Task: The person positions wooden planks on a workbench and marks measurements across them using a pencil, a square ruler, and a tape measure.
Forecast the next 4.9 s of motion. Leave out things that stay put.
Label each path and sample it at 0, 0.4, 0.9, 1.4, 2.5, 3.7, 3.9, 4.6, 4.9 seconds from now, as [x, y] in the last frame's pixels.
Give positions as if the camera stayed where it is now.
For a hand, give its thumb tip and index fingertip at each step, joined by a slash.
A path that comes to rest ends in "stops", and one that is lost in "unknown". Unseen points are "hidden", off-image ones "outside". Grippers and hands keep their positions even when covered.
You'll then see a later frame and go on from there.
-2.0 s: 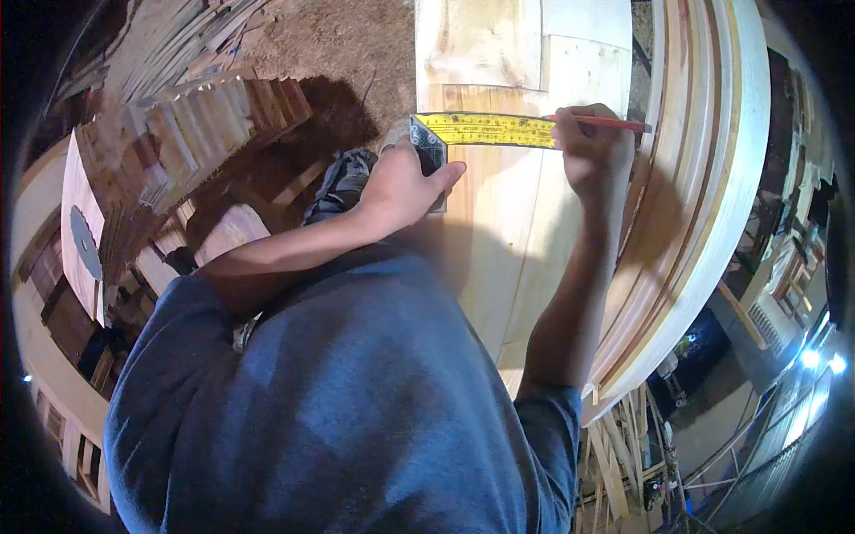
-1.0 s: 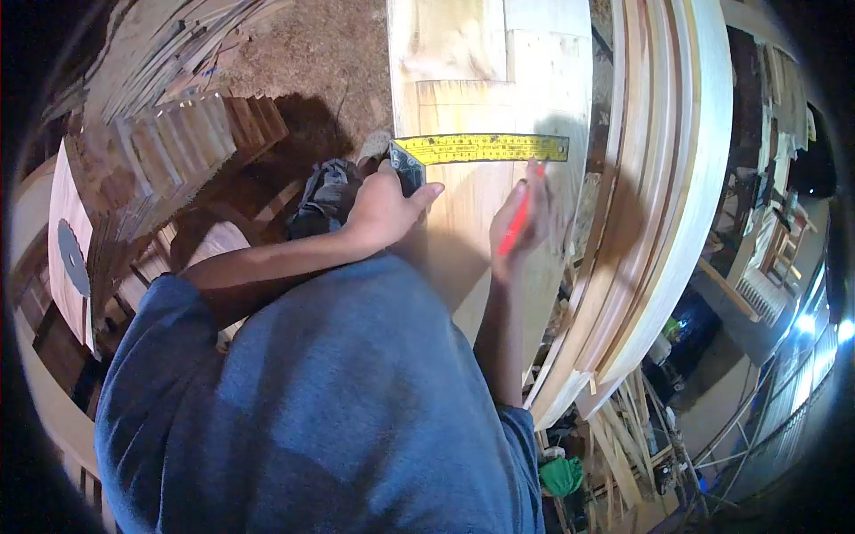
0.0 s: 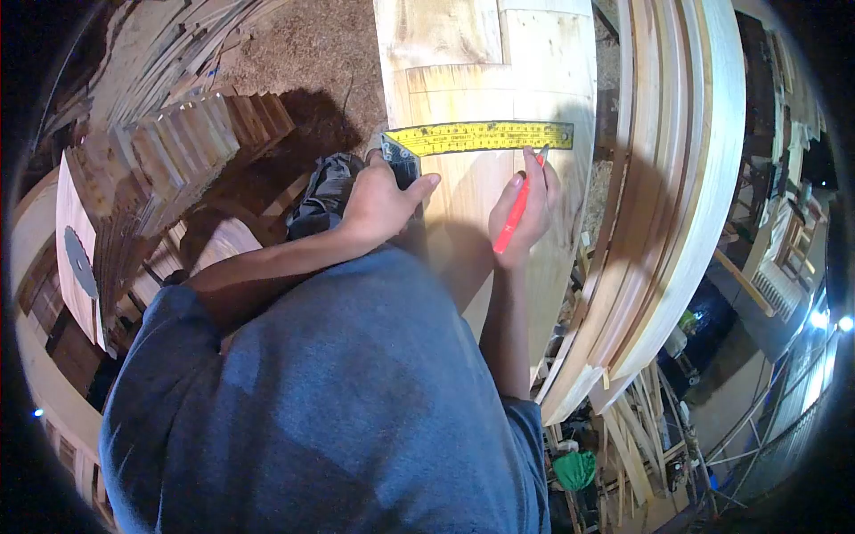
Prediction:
red carpenter pencil: [516, 211] [553, 203] [574, 129] [539, 109] [562, 120] [514, 403] [486, 430] [470, 411] [461, 413]
yellow try square with black handle: [470, 136] [469, 137] [462, 137] [455, 137] [458, 137] outside outside stops
pale wooden plank with pencil lines: [464, 260] [464, 260] [464, 260] [464, 260] [464, 260] [464, 260] [464, 260] [471, 306] [449, 319]
left hand: [434, 179]/[390, 174] [433, 181]/[391, 175] [428, 180]/[389, 174] [433, 180]/[392, 173] [432, 181]/[393, 177] outside [438, 43]/[398, 19] [447, 83]/[445, 61] [413, 147]/[403, 116]
right hand: [520, 178]/[530, 151] [547, 163]/[550, 144] [538, 112]/[535, 123] [507, 105]/[512, 112] [529, 108]/[529, 116] [528, 390]/[533, 380] [500, 421]/[508, 417] [468, 405]/[480, 408] [462, 413]/[471, 419]

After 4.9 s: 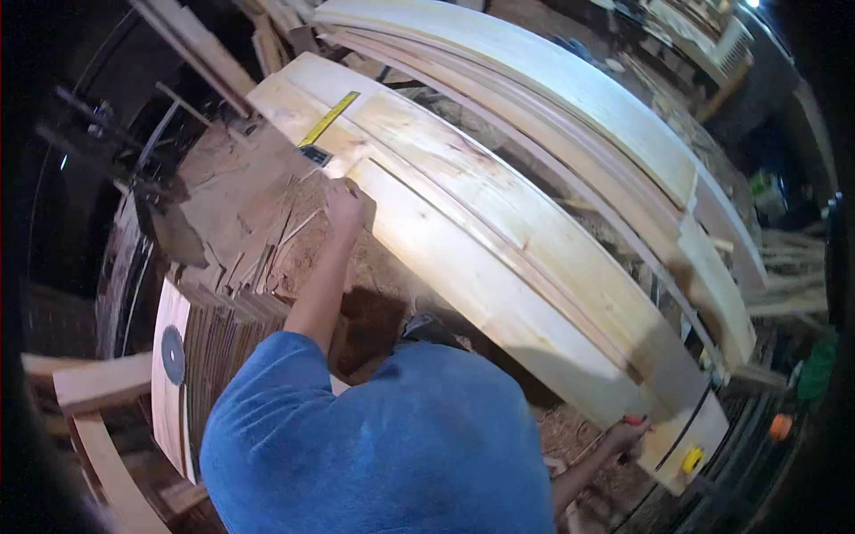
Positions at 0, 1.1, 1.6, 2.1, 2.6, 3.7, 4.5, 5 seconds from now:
red carpenter pencil: [633, 421] hidden [548, 224] [390, 147] [466, 215] [439, 189] [410, 174] [604, 266]
pale wooden plank with pencil lines: [481, 287] [398, 211] [397, 148] [300, 110] [255, 114] [275, 128] [272, 110] [270, 120]
left hand: [356, 188]/[343, 181] [329, 159]/[338, 164] [313, 124]/[324, 127] [298, 108]/[309, 112] [249, 120]/[246, 131] [265, 145]/[261, 163] [313, 148]/[321, 130] [483, 179]/[492, 154]
right hand: [632, 419]/[649, 416] [626, 366]/[626, 378] [540, 219]/[556, 207] [379, 137]/[383, 126] [466, 197]/[463, 199] [434, 173]/[432, 170] [412, 158]/[414, 154] [612, 242]/[601, 238]

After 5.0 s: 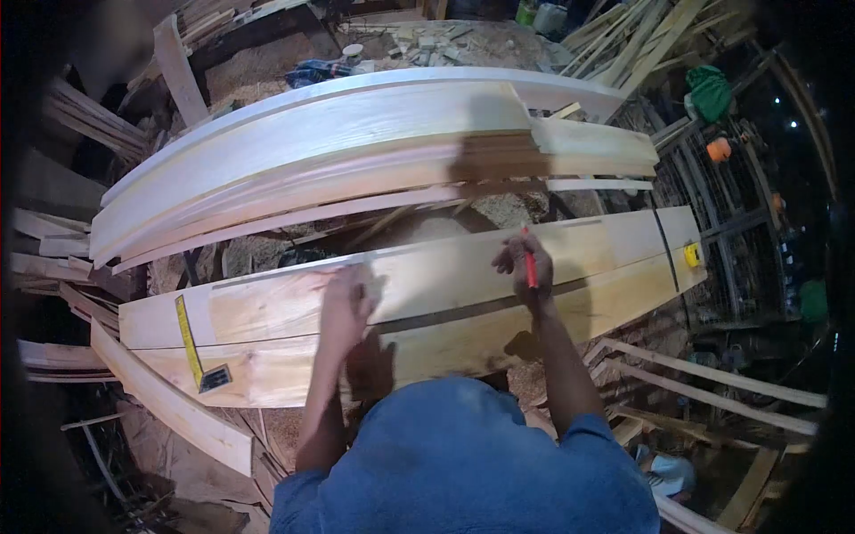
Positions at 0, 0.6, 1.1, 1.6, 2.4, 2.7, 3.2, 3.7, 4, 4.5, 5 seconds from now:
red carpenter pencil: [530, 263] [615, 151] [589, 118] [581, 118] [611, 37] outside hidden hidden hidden [576, 501] [585, 493]
yellowish wooden plank: [594, 140] [594, 140] [594, 140] [582, 129] [605, 63] [633, 24] [715, 78] [679, 336] [624, 429] [583, 405] [585, 401]
left hand: [373, 299]/[356, 269] [481, 255]/[476, 243] [476, 254]/[471, 243] [479, 252]/[471, 243] [478, 255]/[472, 244] [480, 255]/[472, 249] [583, 196]/[555, 148] unknown
right hand: [519, 239]/[506, 243] [607, 136]/[600, 140] [577, 118]/[581, 109] [584, 115]/[579, 104] [600, 33]/[603, 28] outside unknown

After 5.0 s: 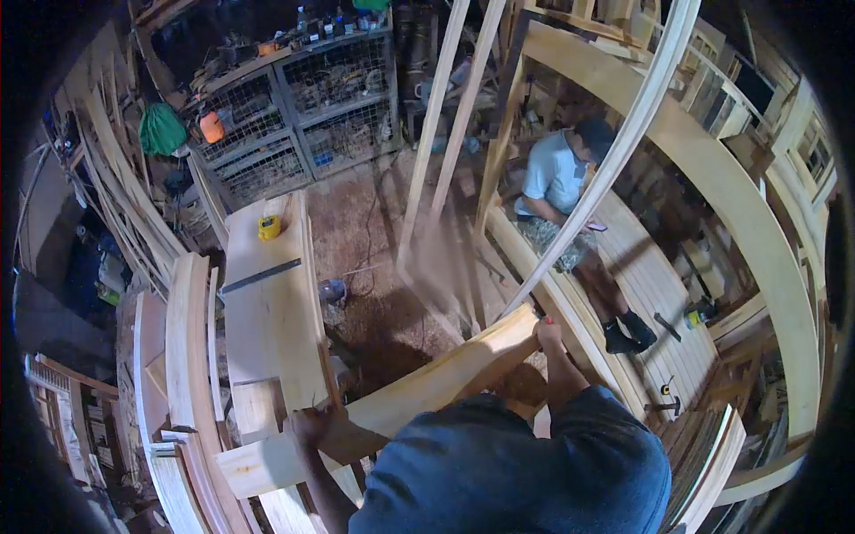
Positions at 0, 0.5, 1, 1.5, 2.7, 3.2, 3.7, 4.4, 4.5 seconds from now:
red carpenter pencil: [549, 320] [546, 324] [453, 276] hidden [338, 316] [309, 346] [282, 315] [311, 296] [301, 286]
yellowish wooden plank: [401, 403] [399, 408] [368, 462] [359, 499] [366, 508] [351, 492] [337, 482] [351, 508] [345, 507]
left hand: [330, 406]/[315, 417] [326, 409]/[311, 421] [315, 485]/[323, 500] outside outside outside outside outside outside
right hand: [541, 315]/[543, 329] [539, 320]/[542, 328] [443, 280]/[443, 282] [366, 283]/[369, 278] [334, 322]/[328, 312] [301, 346]/[293, 338] [283, 322]/[272, 314] [307, 299]/[300, 294] [300, 294]/[296, 289]

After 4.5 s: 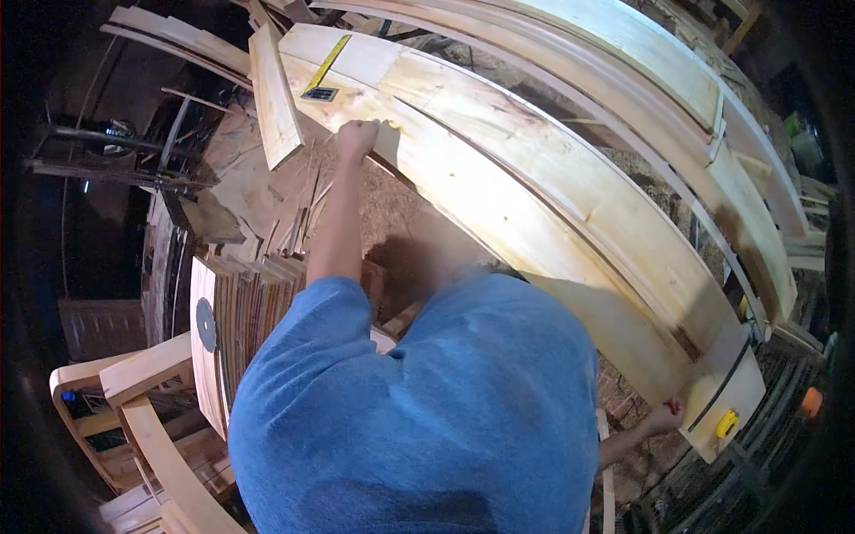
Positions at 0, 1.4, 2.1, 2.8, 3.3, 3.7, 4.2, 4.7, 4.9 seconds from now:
red carpenter pencil: [673, 407] [735, 347] [734, 352] [704, 392] [679, 418] [682, 405] hidden hidden hidden
yellowish wooden plank: [521, 227] [591, 223] [577, 218] [534, 246] [537, 248] [539, 241] [545, 242] [567, 183] [558, 177]
left hand: [375, 123]/[364, 126] [399, 58]/[390, 69] [395, 59]/[387, 69] [370, 130]/[370, 122] [369, 133]/[375, 129] [370, 133]/[373, 129] [371, 111]/[374, 112] [477, 132]/[438, 123] [479, 136]/[446, 125]
right hand: [672, 400]/[677, 399] [735, 339]/[734, 352] [732, 340]/[734, 350] [688, 408]/[683, 416] [678, 407]/[681, 413] [681, 396]/[686, 403] [702, 395]/[703, 398] [739, 332]/[739, 332] [748, 325]/[742, 331]

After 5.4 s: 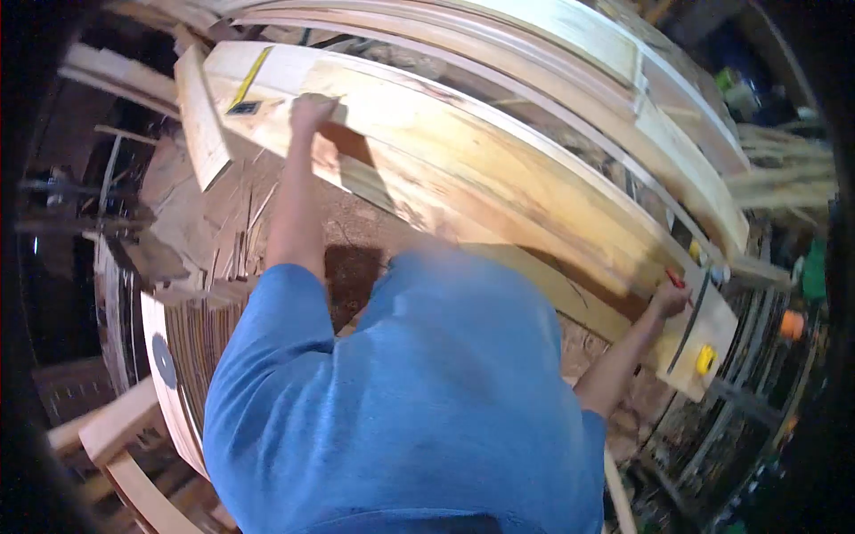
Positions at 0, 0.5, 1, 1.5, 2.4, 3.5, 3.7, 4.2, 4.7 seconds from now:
red carpenter pencil: [677, 283] [658, 322] [668, 324] [667, 329] [676, 333] [560, 283] [558, 308] [591, 347] [607, 367]
yellow try square with black handle: [246, 83] [246, 83] [246, 83] [246, 83] [246, 83] [246, 83] [245, 78] [275, 65] [612, 271]
yellowish wooden plank: [494, 174] [477, 226] [481, 216] [487, 239] [496, 235] [462, 201] stops
left hand: [336, 102]/[316, 103] [328, 124]/[312, 128] [310, 130]/[300, 130] [312, 124]/[304, 126] [561, 249]/[557, 208] [257, 108]/[255, 98] [255, 107]/[253, 97] [280, 92]/[277, 86] [583, 330]/[600, 304]
right hand: [673, 279]/[680, 284] [658, 319]/[665, 320] [664, 319]/[668, 315] [662, 320]/[665, 319] [673, 325]/[677, 322] [558, 261]/[554, 267] [561, 284]/[556, 293] [593, 325]/[589, 328] [610, 345]/[601, 342]

